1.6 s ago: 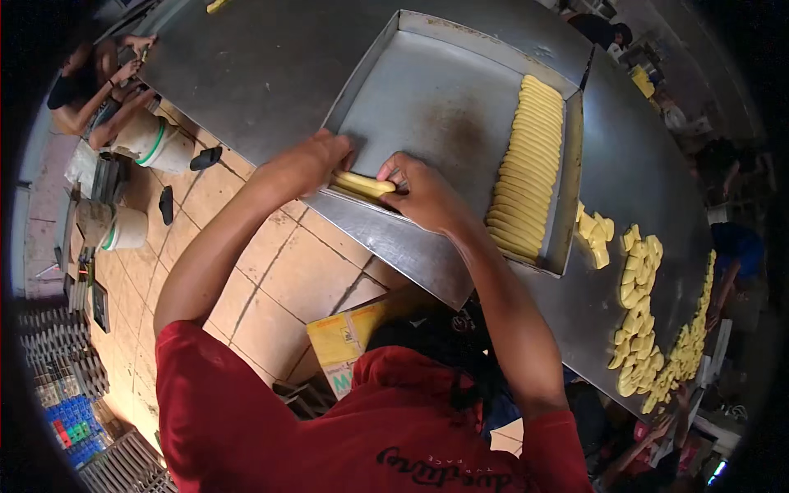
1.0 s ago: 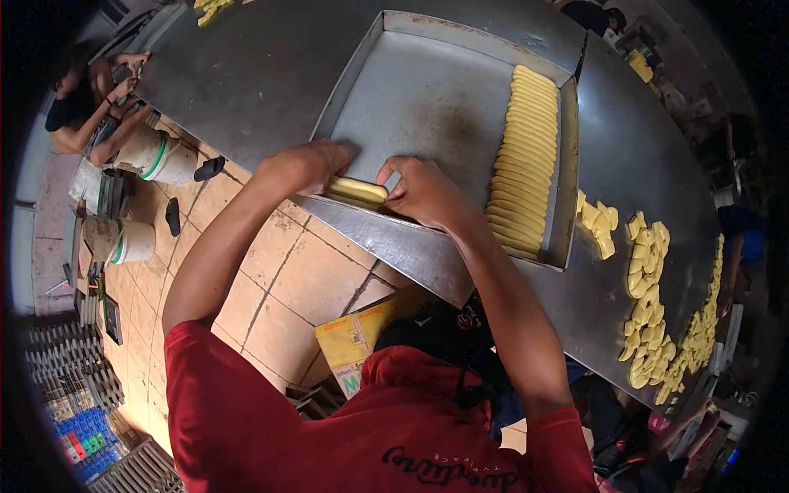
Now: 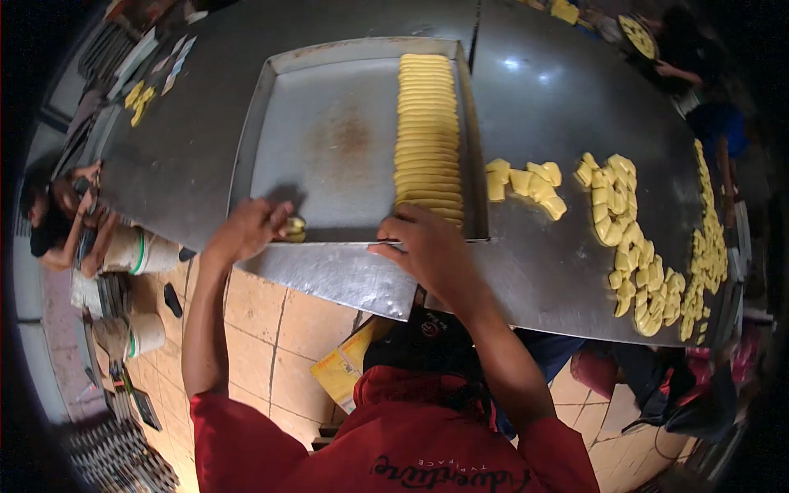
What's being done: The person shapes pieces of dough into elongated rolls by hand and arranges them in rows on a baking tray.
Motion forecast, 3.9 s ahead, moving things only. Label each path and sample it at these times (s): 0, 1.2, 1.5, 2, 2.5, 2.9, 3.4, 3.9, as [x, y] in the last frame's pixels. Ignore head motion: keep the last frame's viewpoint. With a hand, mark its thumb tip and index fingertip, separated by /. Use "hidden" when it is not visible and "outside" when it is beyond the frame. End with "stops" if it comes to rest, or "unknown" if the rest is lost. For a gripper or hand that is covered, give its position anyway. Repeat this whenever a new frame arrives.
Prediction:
yellow dough piece: hidden [549, 241] [579, 287] [545, 291] [550, 296] [541, 297] [551, 302] [543, 298]
yellow dough piece: hidden [540, 243] [555, 263] stops
left hand: [289, 207]/[274, 223] [471, 245]/[474, 236] [486, 241]/[493, 226] [540, 293]/[544, 266] [546, 285]/[553, 276] [531, 297]/[542, 277] [542, 298]/[547, 288] [544, 292]/[541, 288]
right hand: [374, 250]/[389, 238] [540, 238]/[544, 227] [576, 283]/[578, 277] [544, 300]/[556, 281] [557, 306]/[567, 289] [553, 307]/[556, 288] [548, 303]/[553, 289] [550, 298]/[551, 289]

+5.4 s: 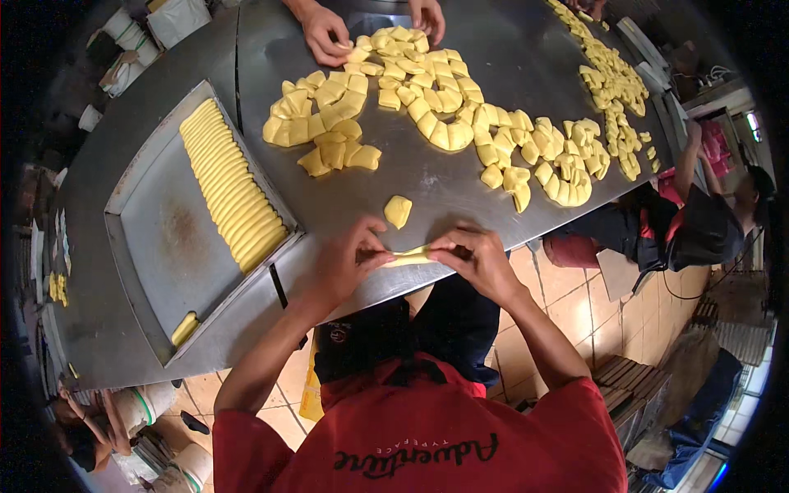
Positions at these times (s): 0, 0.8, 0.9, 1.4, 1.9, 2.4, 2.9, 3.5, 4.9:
yellow dough piece: [408, 258] [405, 257] [407, 253] [405, 248] [407, 245] [404, 241] [400, 191] [394, 187] [394, 187]
yellow dough piece: [398, 211] [398, 211] [398, 211] [398, 211] [398, 211] [398, 211] [398, 211] [388, 220] [411, 240]
left hand: [398, 256]/[376, 235] [404, 247]/[375, 233] [401, 246]/[369, 230] [400, 244]/[365, 222] [389, 237]/[358, 227] [379, 234]/[357, 227] [377, 207]/[382, 193] [353, 232]/[353, 209] [399, 254]/[405, 227]
right hand: [431, 256]/[439, 250] [419, 240]/[444, 230] [420, 237]/[449, 228] [408, 243]/[445, 231] [419, 235]/[453, 227] [426, 230]/[443, 223] [418, 203]/[410, 184] [399, 231]/[409, 220] [420, 253]/[416, 227]

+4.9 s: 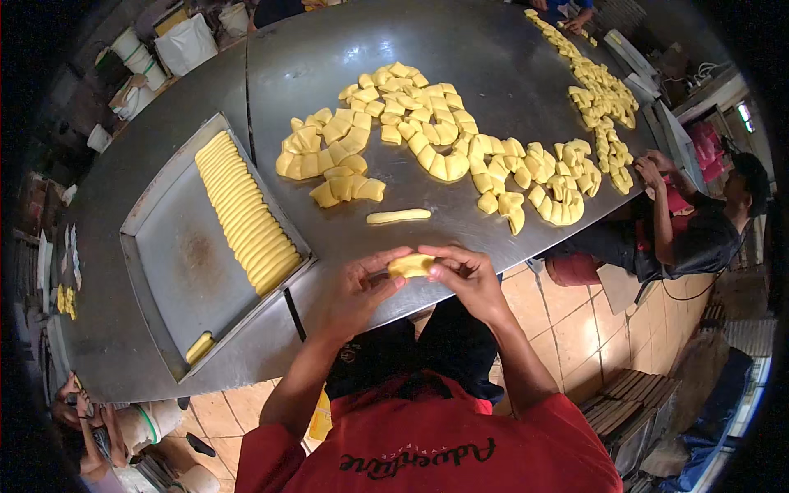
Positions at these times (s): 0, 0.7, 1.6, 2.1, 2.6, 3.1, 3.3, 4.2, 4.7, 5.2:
yellow dough piece: [412, 265] [411, 283] [411, 274] [411, 273] [409, 273] [409, 271] [408, 270] [407, 263] [403, 258] [394, 223]
left hand: [401, 279]/[407, 254] [394, 276]/[395, 272] [398, 262]/[372, 244] [395, 266]/[377, 246] [403, 269]/[388, 249] [411, 272]/[394, 253] [407, 265]/[382, 251] [403, 259]/[368, 244] [388, 260]/[376, 249] [380, 236]/[379, 217]
right hand: [421, 277]/[417, 253] [422, 279]/[417, 270] [425, 264]/[445, 249] [426, 261]/[453, 255] [423, 270]/[436, 263] [420, 273]/[430, 264] [424, 256]/[446, 250] [415, 254]/[443, 246] [432, 255]/[436, 244] [420, 231]/[416, 212]

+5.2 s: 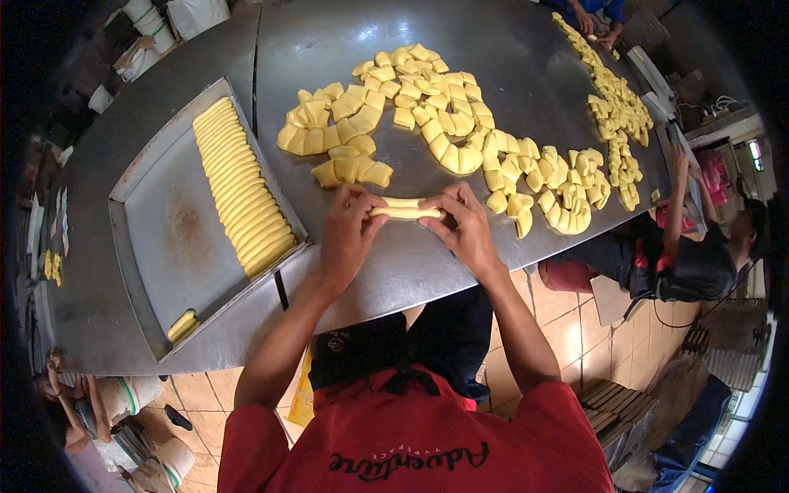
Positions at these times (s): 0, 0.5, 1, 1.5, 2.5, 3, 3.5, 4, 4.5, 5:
yellow dough piece: hidden hidden hidden hidden hidden [351, 215] [400, 251] [421, 254] [425, 260] [412, 257]
strip of yellow dough pieces: [351, 170] [351, 170] [351, 170] [361, 171] [372, 174] [382, 175] stops
left hand: [384, 224]/[384, 203] [387, 224]/[392, 202] [425, 243]/[434, 207] [355, 198]/[359, 161] [345, 186]/[345, 159] [349, 227]/[347, 196] [347, 232]/[364, 199] [409, 252]/[408, 232] [413, 255]/[425, 240] [420, 265]/[423, 246]
right hand: [426, 223]/[424, 202] [432, 229]/[422, 201] [428, 187]/[418, 167] [378, 185]/[391, 167] [399, 172]/[399, 150] [365, 203]/[349, 180] [406, 263]/[391, 238] [431, 263]/[432, 233] [434, 261]/[432, 244] [433, 268]/[430, 246]

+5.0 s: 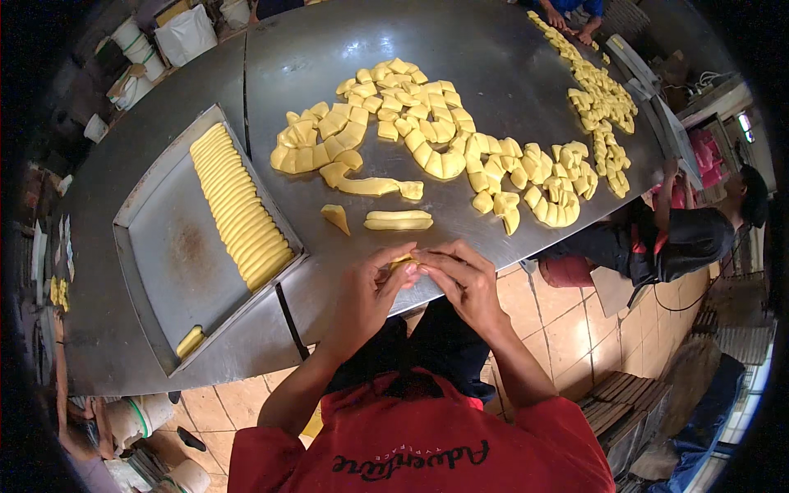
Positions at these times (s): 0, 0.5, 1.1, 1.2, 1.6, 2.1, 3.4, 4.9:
yellow dough piece: [404, 261] [411, 274] [403, 280] [404, 283] [408, 275] [406, 275] [404, 274] [400, 231]
left hand: [412, 268]/[415, 250] [403, 267]/[406, 260] [398, 276]/[383, 266] [399, 275]/[379, 262] [390, 273]/[371, 253] [394, 275]/[379, 253] [404, 265]/[373, 245] [381, 242]/[383, 223]
right hand: [426, 270]/[420, 249] [425, 269]/[421, 261] [413, 276]/[415, 264] [412, 274]/[423, 260] [435, 280]/[444, 275] [432, 278]/[448, 274] [414, 263]/[440, 257] [419, 243]/[416, 223]

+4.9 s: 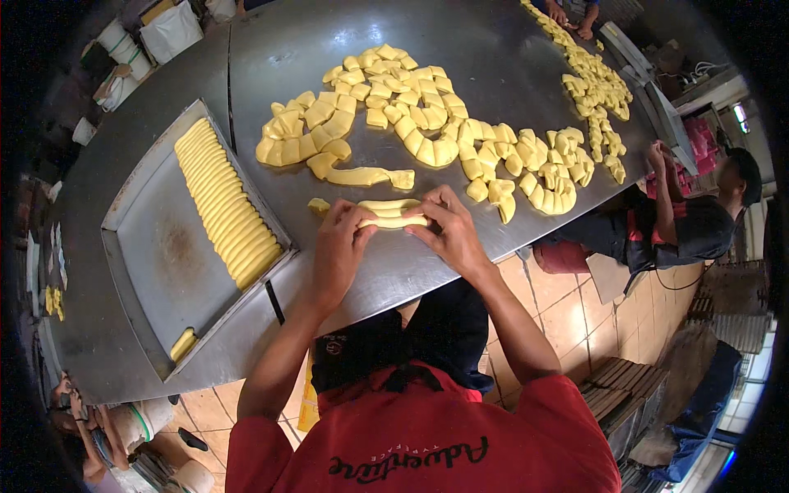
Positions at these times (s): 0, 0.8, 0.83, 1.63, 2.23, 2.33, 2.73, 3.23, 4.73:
yellow dough piece: [391, 205] [398, 204] [394, 205] [157, 324] [174, 325] stops
yellow dough piece: [391, 213] [397, 214] [394, 215] [161, 331] [176, 331] stops
yellow dough piece: [393, 222] [396, 224] [394, 225] [162, 341] [178, 339] stops
yellow dough wedge: [318, 206] [318, 206] [318, 206] [318, 206] [318, 206] [318, 206] [318, 206] [318, 206] [392, 243]
left hand: [374, 234]/[375, 214] [376, 210]/[372, 200] [378, 210]/[375, 199] [162, 334]/[158, 319] [171, 329]/[167, 317] [169, 330]/[164, 313] [171, 341]/[161, 319] [178, 307]/[183, 321] [392, 246]/[395, 231]
right hand: [412, 234]/[410, 213] [420, 206]/[427, 202] [419, 207]/[426, 202] [182, 301]/[176, 291] [194, 308]/[188, 300] [195, 308]/[188, 299] [200, 310]/[202, 305] [236, 289]/[227, 281] [409, 248]/[404, 232]

